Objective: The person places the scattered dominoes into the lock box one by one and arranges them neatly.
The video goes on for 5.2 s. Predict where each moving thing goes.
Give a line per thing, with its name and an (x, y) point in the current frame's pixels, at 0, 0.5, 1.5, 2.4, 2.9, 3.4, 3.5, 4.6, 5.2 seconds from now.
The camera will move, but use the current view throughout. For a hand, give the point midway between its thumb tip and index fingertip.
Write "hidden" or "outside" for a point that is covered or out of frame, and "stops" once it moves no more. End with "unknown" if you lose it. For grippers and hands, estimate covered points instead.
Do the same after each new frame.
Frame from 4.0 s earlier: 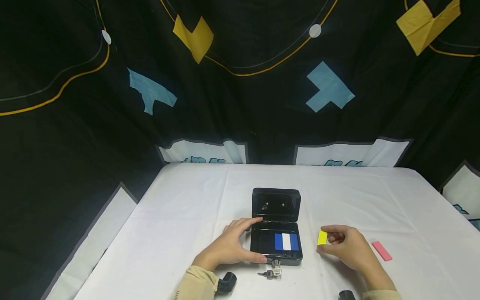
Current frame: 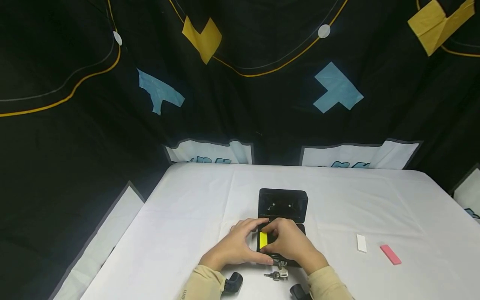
right hand: (256, 241) (253, 241) (254, 242) (259, 237) (273, 231) (290, 225) (293, 224) (337, 231) (347, 239)

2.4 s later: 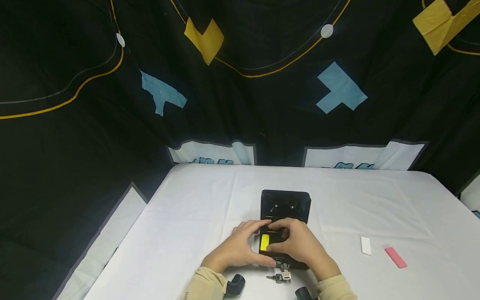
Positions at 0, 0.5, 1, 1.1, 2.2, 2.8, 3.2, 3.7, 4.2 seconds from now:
white domino: (365, 246) (365, 246) (365, 246) (365, 246) hidden (365, 244) (362, 244) (352, 238) (340, 235)
right hand: (262, 238) (275, 233) (293, 226) (296, 226) (341, 233) (350, 241) (350, 242) (339, 236) (329, 235)

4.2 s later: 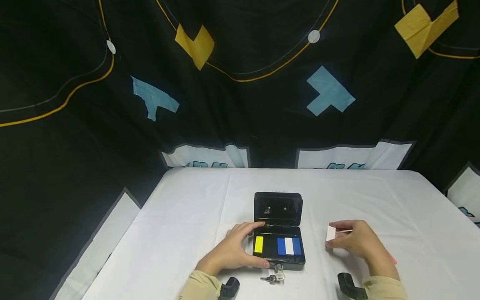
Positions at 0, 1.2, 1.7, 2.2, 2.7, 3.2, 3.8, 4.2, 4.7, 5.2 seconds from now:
white domino: (331, 234) (304, 236) (294, 238) (283, 237) (277, 239) (271, 240) (267, 243) stops
right hand: (321, 234) (295, 238) (284, 238) (274, 239) (267, 240) (263, 241) (260, 244) stops

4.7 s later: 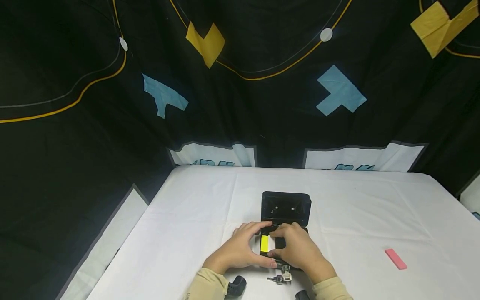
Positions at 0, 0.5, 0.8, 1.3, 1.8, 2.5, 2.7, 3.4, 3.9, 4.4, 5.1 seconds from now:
right hand: (264, 245) (264, 245) (264, 245) (264, 240) (264, 237) (285, 237) (295, 238) (328, 239) (364, 246) (380, 258) (384, 263)

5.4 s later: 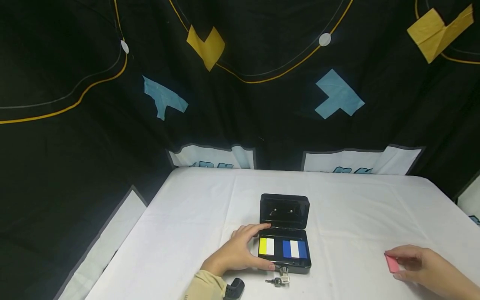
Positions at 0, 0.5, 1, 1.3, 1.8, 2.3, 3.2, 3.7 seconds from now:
pink domino: (392, 263) (378, 257) (344, 244) (326, 244) (308, 244) (289, 246) (277, 247) (277, 247)
right hand: (380, 264) (364, 255) (333, 245) (315, 244) (298, 244) (280, 247) (269, 248) (267, 243)

